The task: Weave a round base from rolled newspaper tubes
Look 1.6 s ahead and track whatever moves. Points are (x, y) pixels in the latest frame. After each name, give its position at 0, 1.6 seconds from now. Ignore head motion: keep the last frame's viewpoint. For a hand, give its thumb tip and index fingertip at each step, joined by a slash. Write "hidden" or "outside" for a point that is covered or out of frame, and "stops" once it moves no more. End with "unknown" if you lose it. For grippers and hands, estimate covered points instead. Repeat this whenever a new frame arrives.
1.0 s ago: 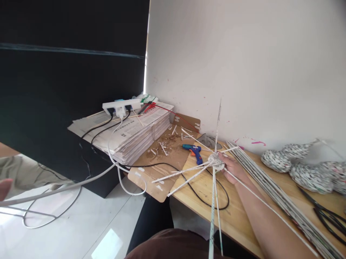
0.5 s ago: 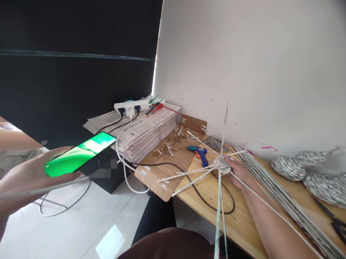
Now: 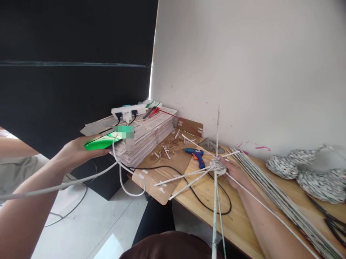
smartphone with green screen: (107, 140) (122, 134)
left hand: (110, 149)/(103, 139) (121, 123)/(117, 115)

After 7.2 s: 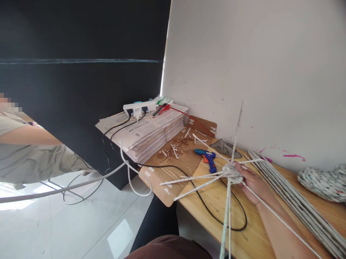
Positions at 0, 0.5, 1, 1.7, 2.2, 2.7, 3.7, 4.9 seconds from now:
woven newspaper base with long spokes: (232, 173) (232, 173) (235, 173) (252, 186) (237, 178) (236, 179) (238, 169) (243, 166)

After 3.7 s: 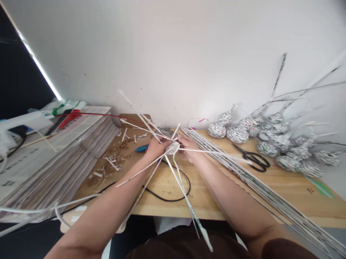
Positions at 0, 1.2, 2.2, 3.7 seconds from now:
woven newspaper base with long spokes: (172, 148) (175, 144) (178, 141) (169, 136)
left hand: (174, 141)/(171, 140) (173, 137)/(172, 136) (175, 141)/(174, 140) (161, 132)/(156, 135)
right hand: (176, 135)/(174, 140) (179, 135)/(179, 137) (177, 136)/(177, 139) (177, 135)/(167, 145)

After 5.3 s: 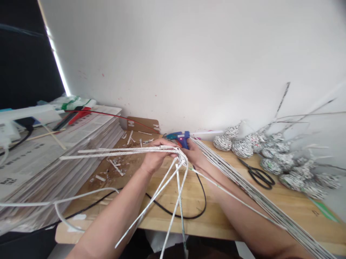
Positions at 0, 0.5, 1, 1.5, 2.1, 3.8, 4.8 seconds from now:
blue hot glue gun: (180, 137) (213, 150) (212, 154) (210, 156) (212, 152) (208, 157) (217, 154)
right hand: (175, 147)/(177, 142) (210, 161)/(206, 167) (208, 165)/(202, 162) (205, 168)/(201, 163) (212, 162)/(204, 164) (206, 167)/(207, 173) (214, 164)/(214, 169)

